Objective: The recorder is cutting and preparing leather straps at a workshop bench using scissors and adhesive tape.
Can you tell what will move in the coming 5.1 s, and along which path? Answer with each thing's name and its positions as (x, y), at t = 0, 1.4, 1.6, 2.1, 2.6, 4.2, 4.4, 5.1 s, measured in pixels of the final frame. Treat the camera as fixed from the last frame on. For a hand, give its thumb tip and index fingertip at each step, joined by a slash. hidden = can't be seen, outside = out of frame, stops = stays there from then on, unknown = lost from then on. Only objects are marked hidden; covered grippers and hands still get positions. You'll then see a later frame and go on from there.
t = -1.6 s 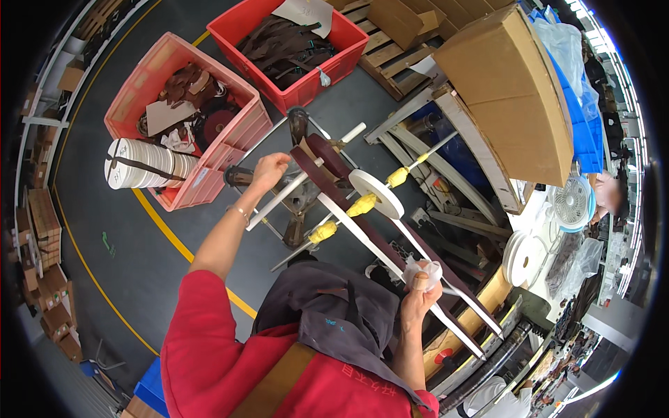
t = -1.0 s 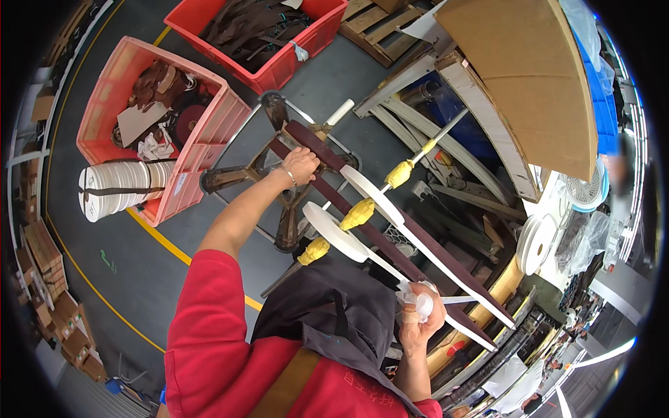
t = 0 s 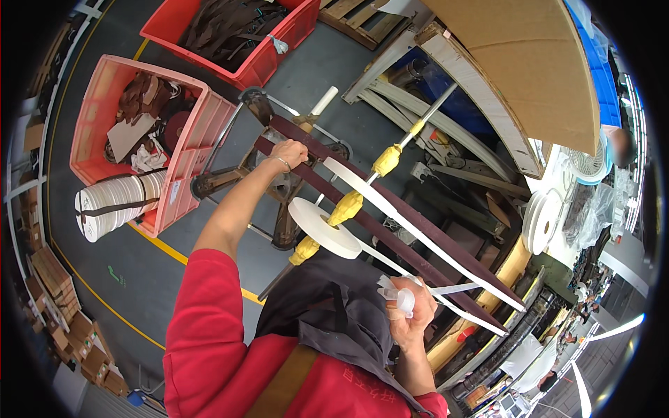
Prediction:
wad of white tape backing paper: (400, 299) (390, 302) (390, 300) (346, 293) (322, 285) (259, 321) (274, 312) (254, 282)
teal-handled scissors: hidden hidden hidden (442, 409) (410, 378) (362, 328) (358, 350) outside
left hand: (304, 158)/(303, 156) (304, 134)/(303, 136) (286, 111)/(289, 118) (346, 284)/(360, 259) (329, 271)/(338, 256) (253, 309)/(252, 297) (275, 297)/(273, 288) (273, 268)/(268, 253)
right hand: (381, 299)/(396, 281) (372, 304)/(388, 286) (376, 301)/(393, 278) (342, 307)/(374, 274) (404, 375)/(397, 379) (353, 310)/(350, 306) (353, 336)/(351, 336) outside

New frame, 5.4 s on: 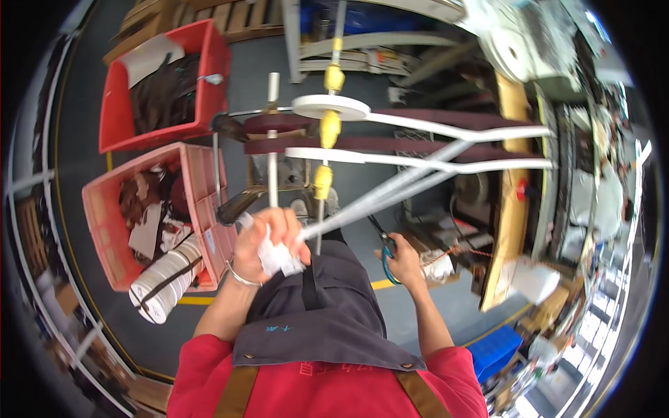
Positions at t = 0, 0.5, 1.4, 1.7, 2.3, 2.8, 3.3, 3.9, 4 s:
wad of white tape backing paper: (276, 255) (228, 280) (263, 223) (262, 222) (266, 224) (270, 233) (280, 251) (271, 252) (273, 250)
teal-handled scissors: (386, 247) (354, 207) (300, 142) (303, 142) (308, 140) (309, 137) (350, 179) (451, 291) (461, 301)
left hand: (252, 223)/(274, 242) (202, 274)/(227, 280) (264, 205)/(266, 204) (263, 204)/(266, 203) (263, 206)/(267, 205) (271, 216)/(275, 213) (288, 235)/(282, 235) (270, 222)/(270, 226) (272, 220)/(270, 226)
right hand: (380, 251)/(393, 235) (324, 170)/(320, 162) (302, 161)/(308, 153) (297, 156)/(307, 147) (315, 169)/(326, 161) (317, 160)/(326, 147) (349, 178)/(355, 156) (449, 283)/(458, 284) (467, 291)/(472, 294)

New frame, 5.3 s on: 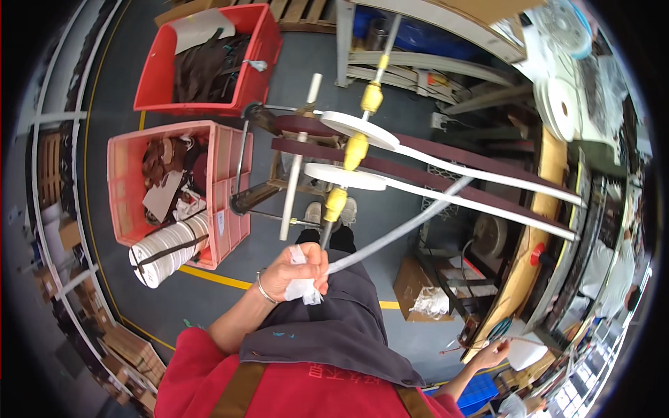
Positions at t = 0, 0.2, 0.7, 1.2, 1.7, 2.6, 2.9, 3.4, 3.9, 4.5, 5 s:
wad of white tape backing paper: (302, 283) (294, 279) (281, 273) (273, 267) (273, 261) (377, 318) (430, 336) (484, 323) (502, 238) (467, 223) (303, 159)
left hand: (316, 269)/(309, 269) (308, 269)/(303, 269) (292, 273)/(287, 270) (286, 264)/(282, 264) (285, 255)/(284, 258) (399, 320)/(397, 298) (445, 326)/(442, 321) (504, 307)/(493, 308) (509, 262)/(529, 229) (463, 233)/(474, 201) (288, 165)/(302, 113)
right hand: (498, 338)/(506, 337) (430, 294)/(434, 286) (331, 149)/(334, 142) (325, 143)/(337, 139) (333, 176)/(338, 157) (456, 314)/(422, 306) (476, 339)/(447, 318) (464, 355)/(515, 262) (504, 238)/(506, 237) (501, 225)/(509, 204) (426, 195)/(434, 183)

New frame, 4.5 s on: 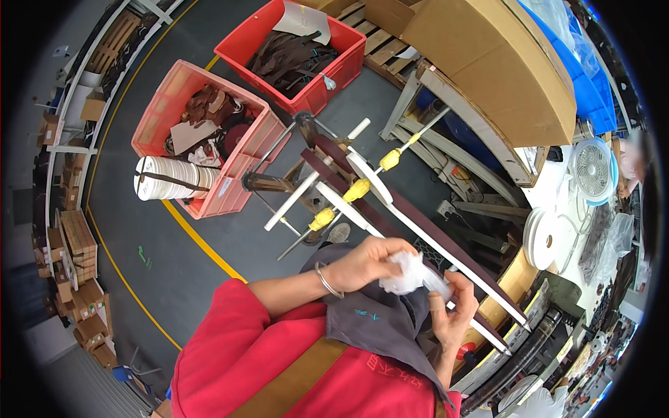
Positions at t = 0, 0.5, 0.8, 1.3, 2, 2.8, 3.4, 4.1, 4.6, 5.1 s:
wad of white tape backing paper: (406, 273) (322, 168) (368, 151) (370, 223) (368, 235) (383, 196) (419, 160) (415, 155) (399, 154) (389, 165)
left hand: (399, 276)/(417, 259) (312, 166)/(337, 142) (364, 164)/(378, 136) (360, 214)/(387, 210) (361, 222)/(371, 217) (381, 182)/(396, 175) (418, 168)/(426, 155) (405, 152)/(431, 157) (387, 158)/(405, 146) (378, 170)/(391, 161)
right hand: (432, 290)/(446, 277) (387, 240)/(397, 234) (386, 242)/(395, 239) (412, 265)/(421, 261) (402, 270)/(408, 263) (417, 246)/(426, 238) (423, 237)/(428, 233) (415, 236)/(440, 220) (406, 251)/(414, 246) (396, 244)/(401, 243)

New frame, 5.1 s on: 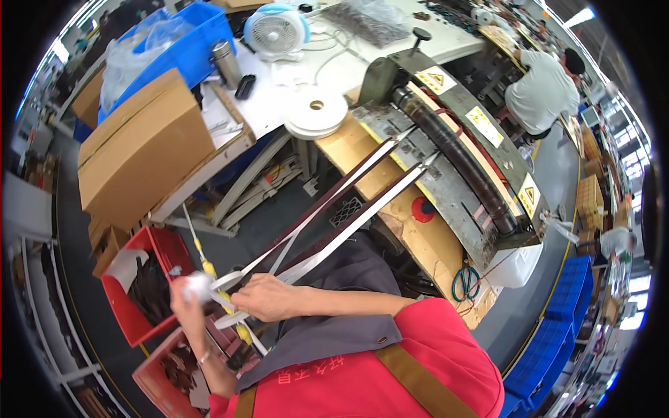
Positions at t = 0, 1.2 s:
wad of white tape backing paper: (197, 288) (179, 280)
left hand: (198, 298)/(194, 287) (180, 286)/(175, 271)
right hand: (242, 306)/(244, 301) (234, 297)/(235, 292)

